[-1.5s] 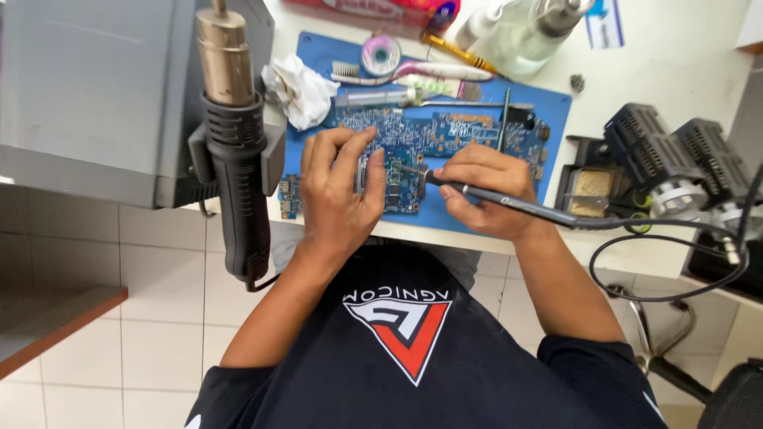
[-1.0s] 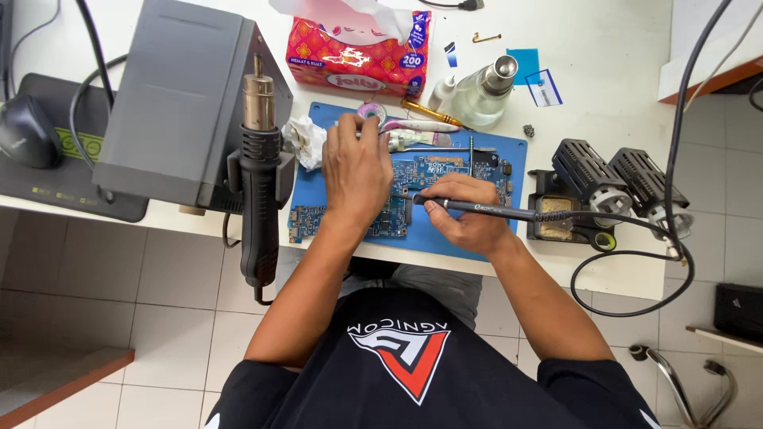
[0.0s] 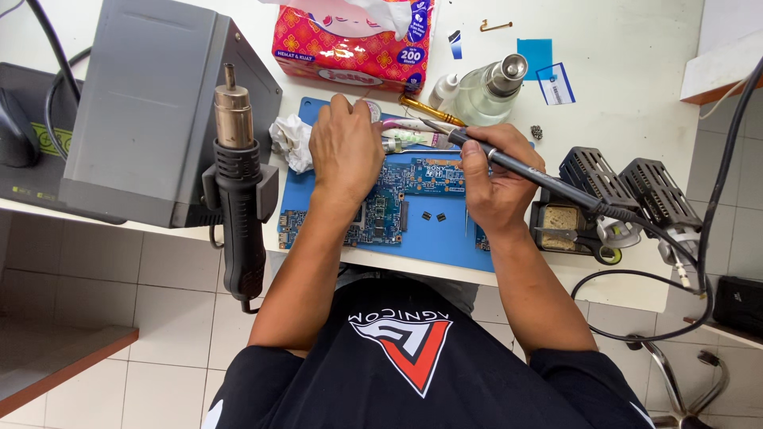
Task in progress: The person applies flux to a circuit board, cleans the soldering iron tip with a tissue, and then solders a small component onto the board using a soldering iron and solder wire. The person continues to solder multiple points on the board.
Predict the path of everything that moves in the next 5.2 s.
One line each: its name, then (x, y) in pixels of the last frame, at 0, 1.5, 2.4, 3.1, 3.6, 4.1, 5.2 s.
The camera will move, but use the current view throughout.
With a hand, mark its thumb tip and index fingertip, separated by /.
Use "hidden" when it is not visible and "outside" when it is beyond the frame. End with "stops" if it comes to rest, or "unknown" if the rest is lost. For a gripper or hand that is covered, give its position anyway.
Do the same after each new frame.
black corded soldering iron: (515, 166) (479, 188) (476, 203) (505, 215) (475, 225) (470, 230) (469, 232)
small spool of copper solder wick: (371, 111) (395, 209) (370, 214) (367, 204) stops
left hand: (377, 125)/(364, 119) (424, 212)/(387, 208) (392, 203)/(391, 208) (357, 208)/(354, 213) (357, 213)/(357, 213) (355, 214)/(355, 214) (358, 209)/(347, 217)
right hand: (473, 137)/(469, 131) (424, 180)/(448, 158) (422, 182)/(437, 167) (444, 207)/(450, 192) (412, 212)/(419, 205) (408, 212)/(410, 209) (410, 218)/(414, 214)

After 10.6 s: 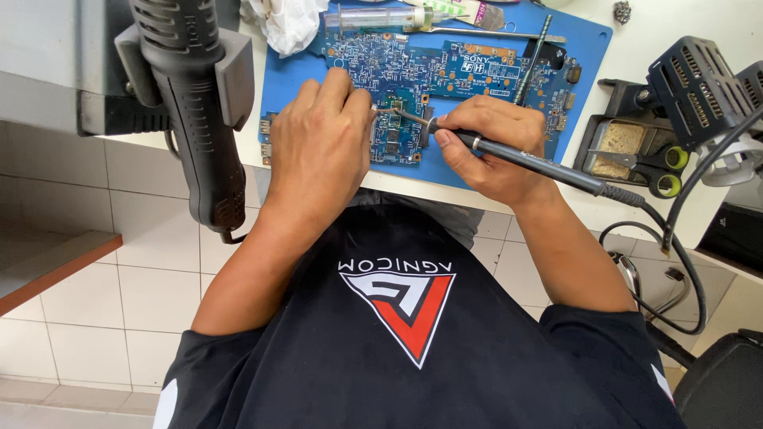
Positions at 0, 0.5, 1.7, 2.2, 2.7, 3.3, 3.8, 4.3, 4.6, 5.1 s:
black corded soldering iron: (516, 156) (519, 154) (519, 150) (521, 151) (524, 152) (517, 159) (504, 176) (510, 171) stops
left hand: (369, 110)/(353, 120) (371, 110)/(355, 118) (370, 120)/(353, 126) (371, 121)/(355, 129) (376, 128)/(361, 130) (376, 129)/(360, 131) (377, 125)/(363, 130) (377, 123)/(364, 128) (375, 117)/(359, 123) (366, 108)/(347, 113)

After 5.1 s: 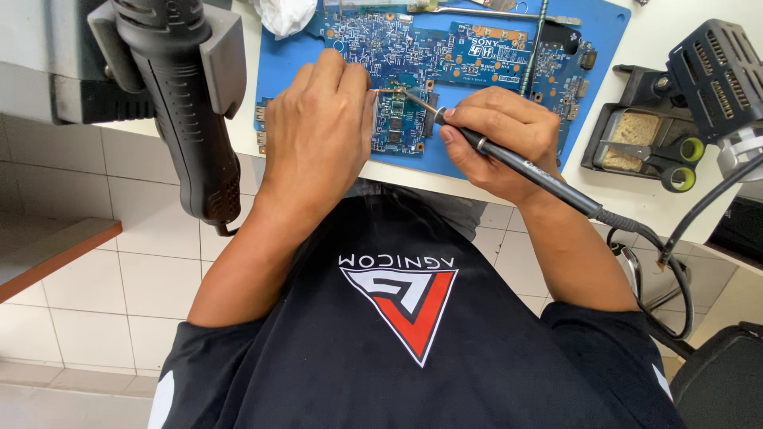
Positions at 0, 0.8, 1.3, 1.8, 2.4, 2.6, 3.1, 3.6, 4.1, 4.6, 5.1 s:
black corded soldering iron: (520, 164) (524, 161) (526, 160) (520, 160) (528, 158) (538, 157) (531, 155) (528, 160) (524, 162) (524, 165) (530, 161)
right hand: (444, 127)/(446, 123) (447, 121)/(450, 118) (452, 120)/(452, 118) (445, 123)/(445, 119) (451, 122)/(451, 118) (461, 119)/(462, 115) (452, 120)/(454, 117) (453, 122)/(453, 117) (448, 125)/(450, 121) (448, 129)/(448, 125) (453, 126)/(455, 120)

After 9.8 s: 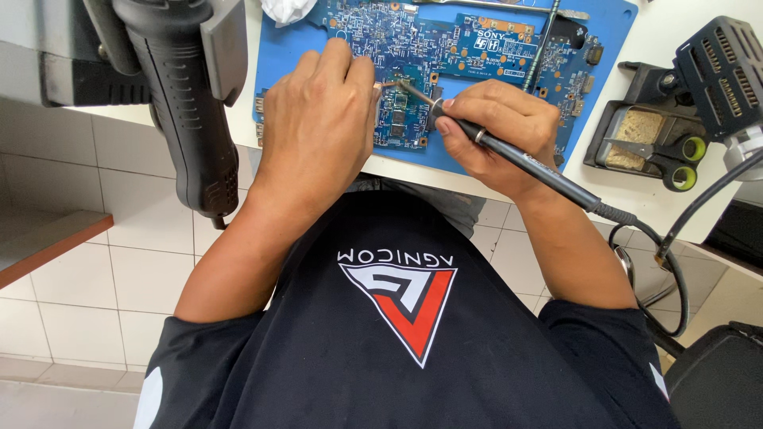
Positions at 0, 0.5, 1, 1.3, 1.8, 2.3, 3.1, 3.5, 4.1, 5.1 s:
black corded soldering iron: (517, 157) (514, 158) (521, 159) (525, 164) (524, 163) (524, 161) (547, 154) (536, 153) (530, 156) (535, 149)
left hand: (376, 92)/(355, 95) (374, 88)/(352, 91) (376, 88)/(356, 95) (376, 89)/(358, 101) (375, 89)/(358, 99) (375, 82)/(357, 94) (374, 79)/(358, 99) (365, 82)/(357, 102) (371, 86)/(361, 107) (382, 102)/(363, 112)
right hand: (440, 118)/(443, 112) (439, 120)/(441, 111) (445, 118)/(449, 112) (448, 125)/(451, 119) (446, 125)/(450, 119) (447, 122)/(449, 118) (469, 114)/(472, 106) (459, 116)/(464, 108) (453, 118)/(455, 114) (457, 111)/(457, 111)

